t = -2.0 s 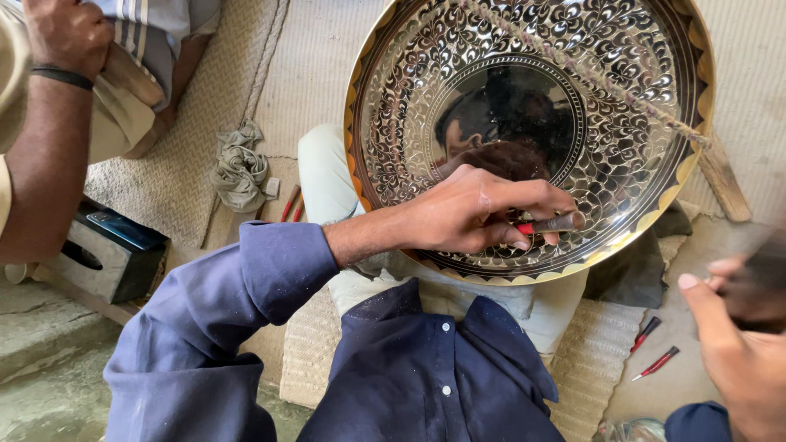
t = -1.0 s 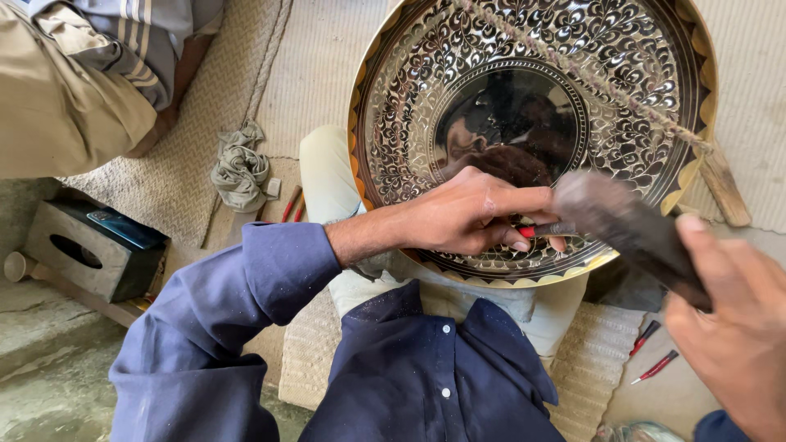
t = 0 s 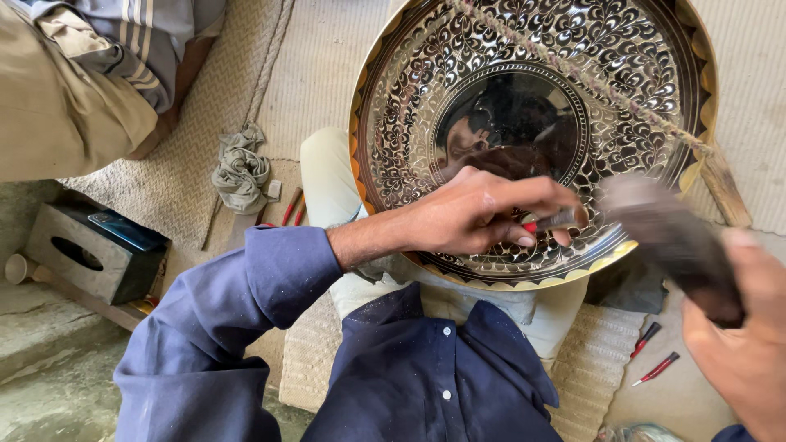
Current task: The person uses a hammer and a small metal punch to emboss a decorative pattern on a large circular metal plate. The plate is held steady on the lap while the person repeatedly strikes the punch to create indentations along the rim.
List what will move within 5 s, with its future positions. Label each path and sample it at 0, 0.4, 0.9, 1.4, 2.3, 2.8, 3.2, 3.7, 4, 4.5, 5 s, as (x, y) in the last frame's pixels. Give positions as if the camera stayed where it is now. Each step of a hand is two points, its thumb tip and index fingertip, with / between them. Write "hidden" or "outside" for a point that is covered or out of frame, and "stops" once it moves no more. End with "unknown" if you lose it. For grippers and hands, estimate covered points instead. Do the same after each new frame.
dark wooden mallet: (675, 246) (671, 235) (656, 241) (714, 245) (657, 255) (663, 241) (758, 284) (722, 256) (722, 259) (711, 260) (689, 264)
metal punch with red band: (551, 221) (561, 214) (559, 231) (560, 235) (554, 237) (564, 207) (565, 233) (567, 234) stops
left hand: (537, 246)/(583, 200) (543, 242)/(585, 188) (531, 245)/(589, 211) (528, 243)/(588, 217) (536, 246)/(584, 220) (551, 233)/(596, 184) (533, 240)/(598, 210) (534, 233)/(596, 218) (520, 232)/(601, 223) (520, 226)/(607, 220) (514, 226)/(606, 219)
right hand: (695, 297)/(733, 262) (697, 293)/(731, 259) (666, 289)/(708, 241) (672, 294)/(713, 244) (711, 306)/(737, 281) (673, 305)/(718, 257) (697, 306)/(728, 304) (680, 298)/(749, 261) (690, 302)/(745, 264) (704, 312)/(759, 284) (702, 319)/(740, 290)

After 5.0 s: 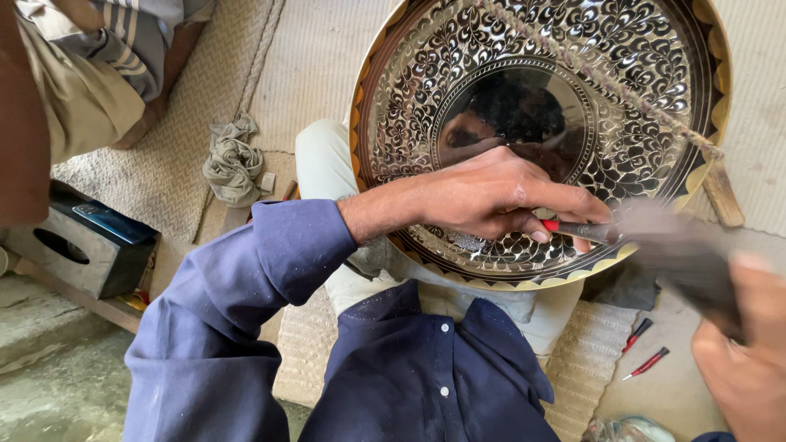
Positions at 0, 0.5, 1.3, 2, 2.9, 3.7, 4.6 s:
dark wooden mallet: (685, 260) (747, 268) (704, 367) (682, 349) (731, 327) (745, 330) (688, 315)
metal punch with red band: (578, 230) (579, 217) (568, 272) (570, 273) (571, 271) (571, 277) (573, 248)
large engraved metal plate: (537, 124) (535, 124) (528, 129) (522, 130) (527, 128) (528, 131) (534, 124)
left hand: (519, 219)/(614, 212) (549, 228)/(612, 195) (533, 277)/(608, 263) (531, 279)/(601, 268) (531, 270)/(605, 267) (536, 264)/(602, 269) (543, 271)/(592, 235)
right hand: (697, 314)/(735, 286) (693, 296)/(743, 272) (624, 360)/(720, 362) (627, 357)/(703, 365) (661, 353)/(731, 330) (667, 356)/(740, 331) (582, 300)/(660, 285)

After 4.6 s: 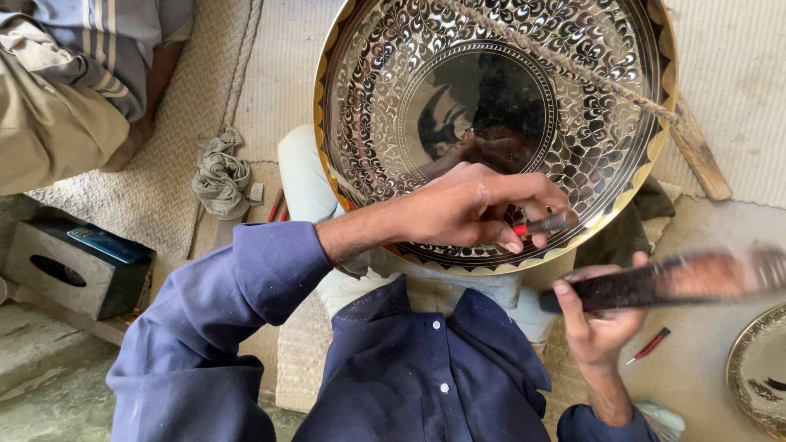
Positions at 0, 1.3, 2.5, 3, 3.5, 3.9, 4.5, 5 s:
dark wooden mallet: (669, 282) (626, 217) (631, 209) (665, 207) (689, 195) (692, 175) (628, 188) (619, 187)
metal punch with red band: (544, 225) (540, 209) (545, 210) (544, 214) (544, 214) (536, 198) stops
left hand: (518, 251)/(561, 210) (520, 235)/(554, 191) (517, 234)/(560, 189) (523, 241)/(559, 190) (521, 240)/(558, 193) (521, 230)/(541, 173) (527, 221)/(546, 167) (526, 221)/(538, 171)
right hand: (567, 279)/(639, 255) (665, 261)/(681, 205) (652, 257)/(684, 195) (645, 266)/(710, 190) (645, 258)/(688, 214) (689, 235)/(722, 224) (674, 245)/(690, 200) (673, 234)/(679, 158)

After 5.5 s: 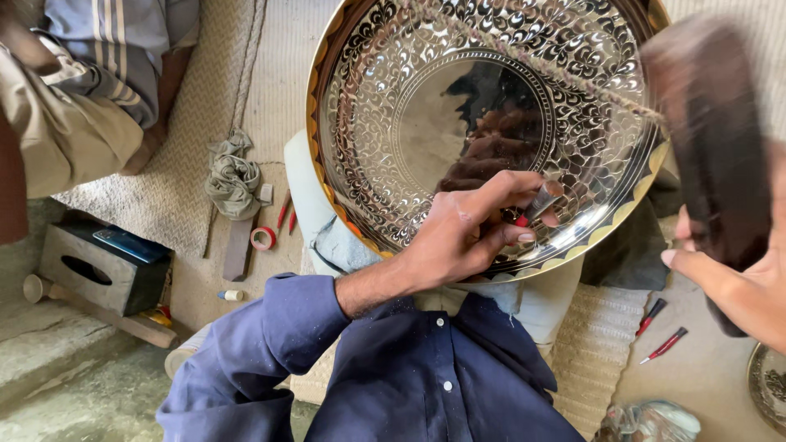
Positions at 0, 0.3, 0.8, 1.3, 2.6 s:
dark wooden mallet: (712, 141) (625, 197) (701, 166) (724, 215) (677, 324)
metal punch with red band: (539, 204) (535, 208) (541, 208) (527, 206) (540, 279)
large engraved metal plate: (488, 117) (490, 118) (490, 119) (482, 126) (465, 145)
left hand: (529, 236)/(538, 181) (527, 235)/(532, 185) (527, 236)/(543, 186) (519, 236)/(543, 188) (512, 301)/(568, 279)
right hand: (678, 246)/(701, 195) (680, 250)/(683, 182) (694, 247)/(738, 165) (638, 272)/(710, 231) (664, 364)/(724, 351)

